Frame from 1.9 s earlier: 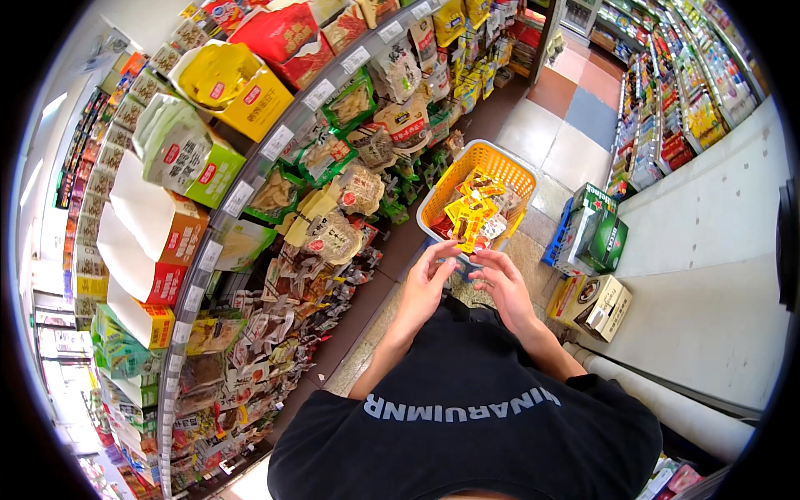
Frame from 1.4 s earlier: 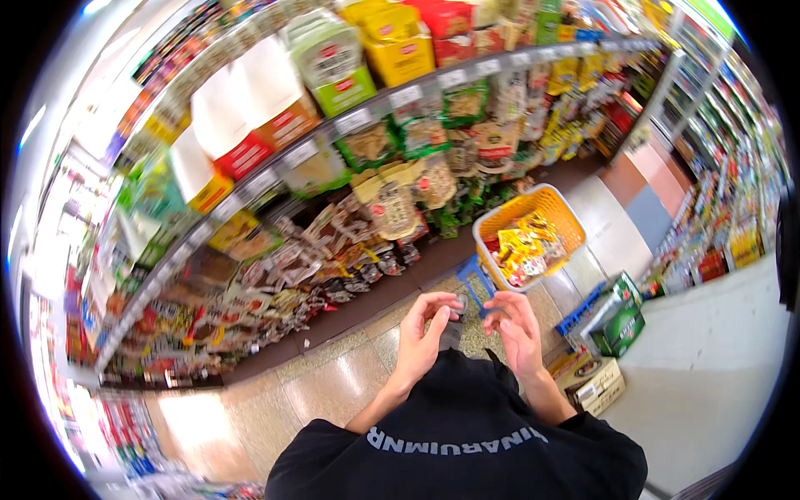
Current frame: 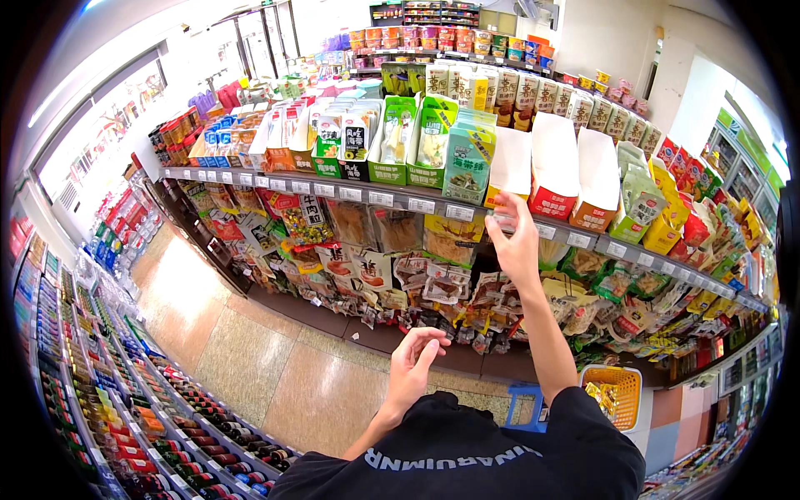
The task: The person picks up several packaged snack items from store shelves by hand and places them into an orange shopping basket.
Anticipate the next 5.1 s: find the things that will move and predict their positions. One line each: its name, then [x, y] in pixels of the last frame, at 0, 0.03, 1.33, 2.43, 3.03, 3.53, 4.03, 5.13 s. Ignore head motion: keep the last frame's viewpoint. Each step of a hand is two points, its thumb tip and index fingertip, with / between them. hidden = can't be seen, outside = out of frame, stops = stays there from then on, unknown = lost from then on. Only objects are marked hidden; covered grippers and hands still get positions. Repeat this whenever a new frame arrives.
teal kelp knot snack packet: [468, 169] [468, 169] [432, 246] [414, 312] [414, 312] [416, 309] [416, 304] [411, 316]
left hand: [436, 342]/[441, 334] [434, 340]/[440, 332] [400, 319]/[404, 305] [392, 316]/[396, 312] [393, 317]/[397, 313] [391, 314]/[396, 306] [390, 312]/[395, 304] [411, 329]/[411, 309]
right hand: [490, 218]/[502, 194] [488, 211]/[502, 186] [451, 246]/[457, 240] [426, 328]/[429, 323] [426, 328]/[429, 323] [427, 327]/[431, 321] [427, 320]/[440, 303] [413, 333]/[420, 314]

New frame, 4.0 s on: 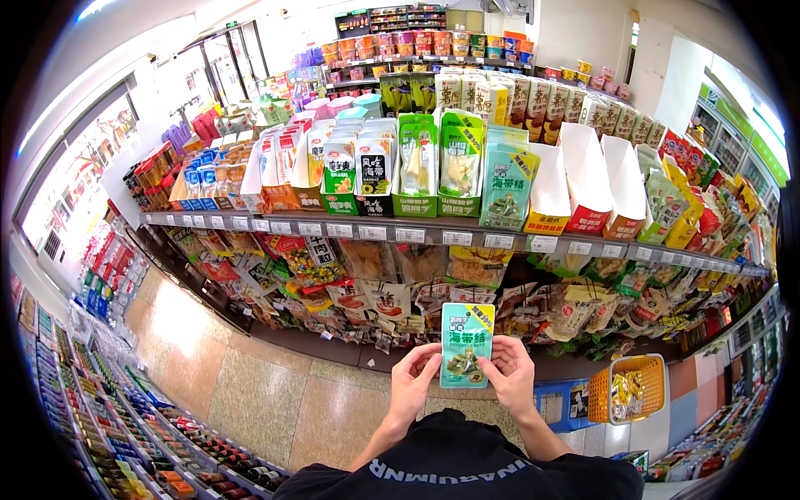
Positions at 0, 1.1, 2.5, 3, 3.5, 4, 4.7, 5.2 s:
teal kelp knot snack packet: [466, 345] [459, 356] [475, 352] [492, 362] [526, 380] [546, 417] [561, 441] [586, 426]
left hand: [439, 357]/[441, 347] [464, 370]/[456, 347] [454, 359]/[454, 351] [474, 369]/[478, 363] [523, 390]/[526, 381] [573, 424]/[570, 413] [586, 439]/[584, 437] [617, 414]/[618, 408]
right hand: [480, 359]/[490, 339] [466, 373]/[468, 352] [498, 364]/[505, 345] [520, 376]/[529, 354] [561, 398]/[570, 382] [576, 433]/[579, 419] [593, 465]/[596, 454] [617, 440]/[620, 433]

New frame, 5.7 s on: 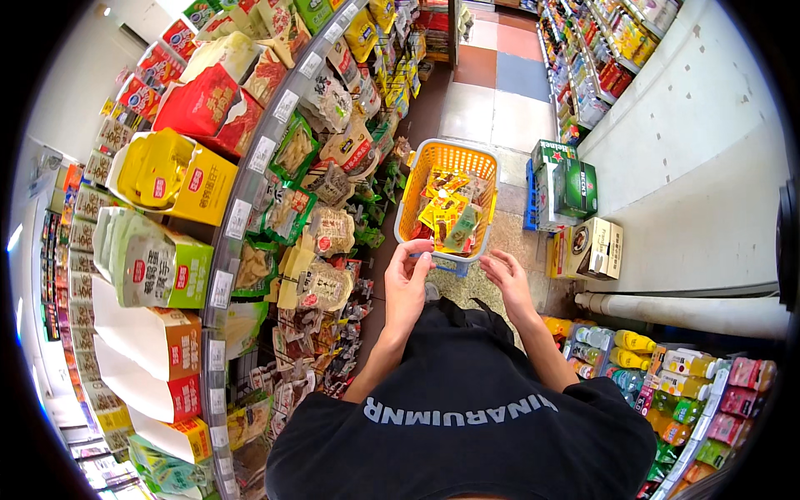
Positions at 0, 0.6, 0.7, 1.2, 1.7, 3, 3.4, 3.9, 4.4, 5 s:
teal kelp knot snack packet: [175, 476] [175, 476] [175, 476] [175, 476] [175, 476] [175, 476] [184, 472] [178, 492] outside [292, 477]
left hand: [427, 254]/[427, 243] [455, 261]/[460, 255] [460, 267]/[465, 261] [474, 325]/[476, 317] [433, 388]/[432, 375] [296, 496]/[291, 488] [289, 489]/[284, 481] [288, 489]/[283, 482] [288, 497]/[276, 484] [329, 478]/[328, 471]
right hand: [493, 261]/[492, 251] [501, 266]/[492, 260] [506, 271]/[496, 263] [527, 321]/[517, 309] [497, 362]/[484, 351] [194, 466]/[177, 457] [183, 452]/[175, 451] [175, 471]/[167, 468] [254, 484]/[245, 482] [332, 475]/[319, 464]

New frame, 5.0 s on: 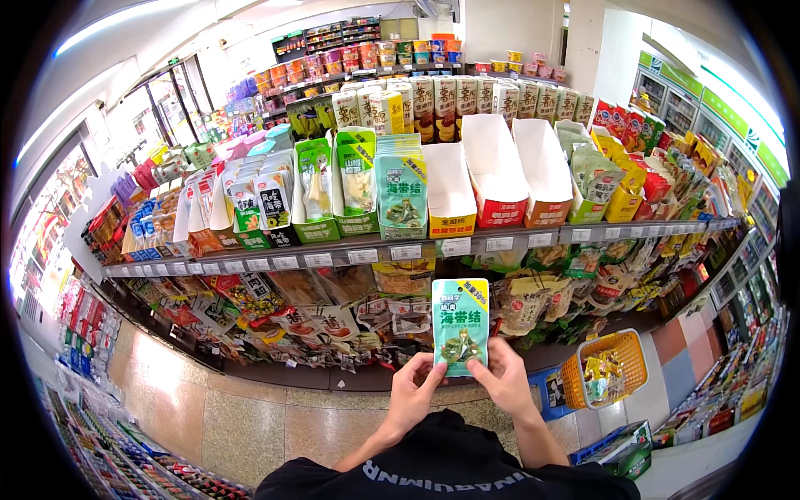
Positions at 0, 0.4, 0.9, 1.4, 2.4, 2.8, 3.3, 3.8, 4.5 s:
teal kelp knot snack packet: [460, 326] [499, 363] [518, 396] [528, 403] [534, 399] [531, 398] [519, 408] [525, 408] [527, 407]
left hand: [444, 365]/[446, 362] [480, 399]/[478, 402] [500, 430]/[496, 432] [506, 425]/[505, 420] [506, 417]/[509, 412] [506, 420]/[509, 406] [515, 425]/[511, 408] [513, 426]/[502, 410] [505, 428]/[502, 412]
right hand: [471, 365]/[472, 349] [505, 400]/[501, 392] [524, 430]/[520, 421] [542, 420]/[540, 406] [549, 420]/[560, 396] [541, 420]/[552, 397] [528, 431]/[527, 409] [543, 429]/[540, 413] [549, 425]/[549, 409]

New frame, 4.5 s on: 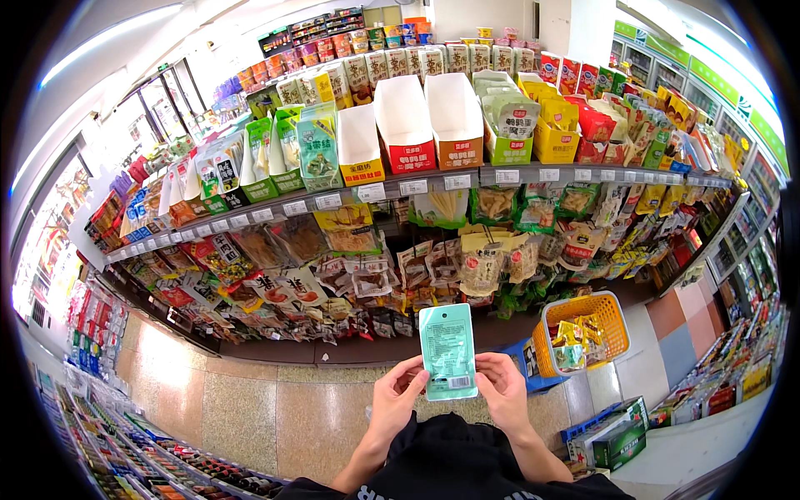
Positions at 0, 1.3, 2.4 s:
teal kelp knot snack packet: [448, 351] [453, 355] [485, 381]
left hand: [426, 373]/[426, 357] [426, 375]/[429, 359] [462, 388]/[462, 382]
right hand: [476, 376]/[478, 358] [474, 383]/[483, 363] [491, 406]/[488, 395]

